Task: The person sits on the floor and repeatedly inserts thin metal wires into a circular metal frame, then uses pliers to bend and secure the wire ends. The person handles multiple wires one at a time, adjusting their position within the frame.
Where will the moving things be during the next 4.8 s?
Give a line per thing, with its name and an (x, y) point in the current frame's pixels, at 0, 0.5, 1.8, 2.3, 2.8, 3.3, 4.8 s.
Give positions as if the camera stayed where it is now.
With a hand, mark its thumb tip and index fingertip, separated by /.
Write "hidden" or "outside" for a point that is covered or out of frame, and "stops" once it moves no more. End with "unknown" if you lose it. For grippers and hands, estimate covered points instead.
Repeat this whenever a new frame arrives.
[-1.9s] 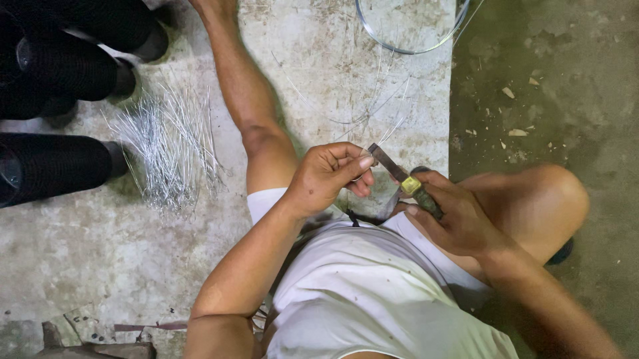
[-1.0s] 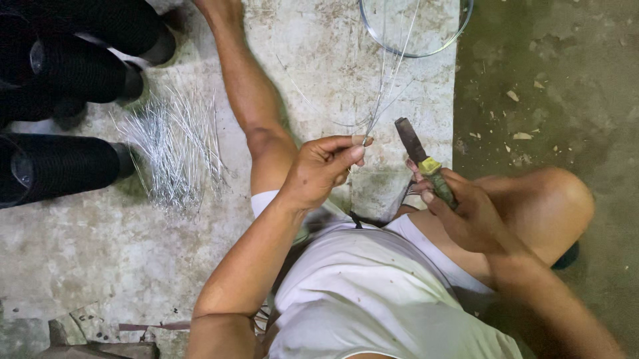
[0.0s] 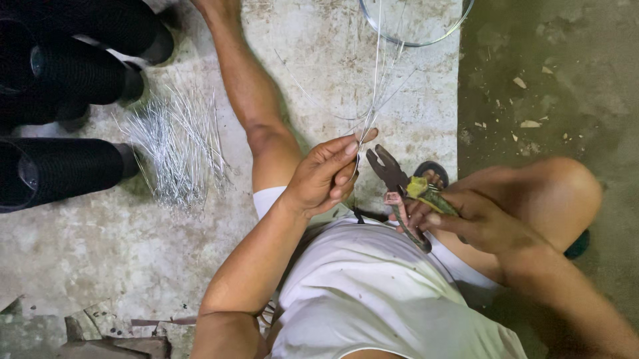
pliers with yellow-green handles: (407, 191) (408, 199) (424, 169) (409, 179) (412, 175) (408, 170) (406, 174)
bunch of thin metal wires: (376, 100) (378, 148) (372, 106) (380, 118) (382, 122) (384, 112) (400, 106)
left hand: (352, 149)/(373, 135) (362, 164)/(388, 148) (355, 146)/(366, 156) (358, 154)/(366, 168) (368, 150)/(370, 148) (365, 148)/(362, 140) (369, 146)/(376, 148)
right hand: (429, 224)/(414, 225) (435, 230)/(421, 233) (427, 199)/(419, 194) (418, 207)/(405, 190) (414, 205)/(410, 192) (413, 201)/(402, 184) (410, 200)/(408, 185)

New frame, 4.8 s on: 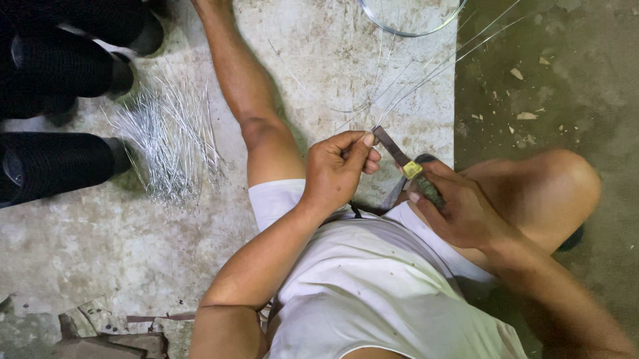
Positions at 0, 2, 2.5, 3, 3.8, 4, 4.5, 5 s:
pliers with yellow-green handles: (409, 169) hidden hidden hidden hidden hidden hidden (614, 234)
bunch of thin metal wires: (404, 98) (243, 102) (154, 153) hidden hidden hidden hidden hidden
long thin wire strands: (341, 111) (341, 111) (341, 111) (341, 111) (336, 113) (332, 114) (375, 49) (489, 125)
left hand: (371, 139)/(378, 142) (246, 140)/(254, 142) (159, 169)/(154, 170) (301, 113)/(298, 99) (338, 124)/(339, 123) (340, 124)/(340, 125) (364, 60)/(365, 53) (412, 144)/(440, 129)

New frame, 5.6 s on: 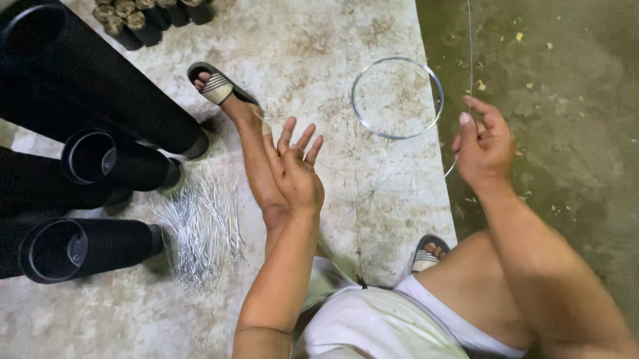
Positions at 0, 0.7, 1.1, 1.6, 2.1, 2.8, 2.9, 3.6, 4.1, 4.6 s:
long thin wire strands: (455, 160) (358, 153) (346, 160) (333, 197) (345, 186) (358, 179) (359, 179) (374, 201) (366, 196) (359, 161)
left hand: (291, 149)/(267, 129) (300, 126)/(309, 114) (278, 124)/(290, 116) (305, 126)/(316, 118) (312, 126)/(323, 123) (327, 137)/(338, 136) (317, 140)/(324, 141) (238, 198)/(236, 196) (241, 185)/(244, 184) (366, 189)/(360, 179)
right hand: (460, 113)/(463, 96) (398, 177)/(389, 160) (405, 170)/(396, 150) (377, 214)/(358, 211) (377, 202)/(368, 188) (367, 187)/(364, 187) (374, 189)/(373, 187) (417, 208)/(426, 204) (417, 209)/(419, 204) (406, 180)/(411, 181)

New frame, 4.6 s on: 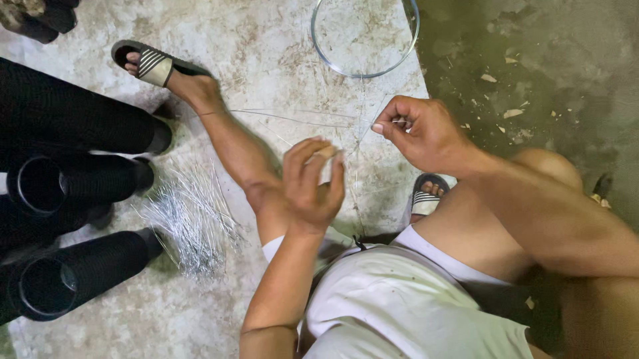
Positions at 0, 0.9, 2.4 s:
long thin wire strands: (315, 120) (351, 140) (329, 119)
left hand: (330, 150)/(318, 141) (359, 143)/(348, 124) (358, 149)/(355, 155)
right hand: (376, 128)/(382, 127) (368, 136)/(372, 135) (370, 150)/(368, 148)

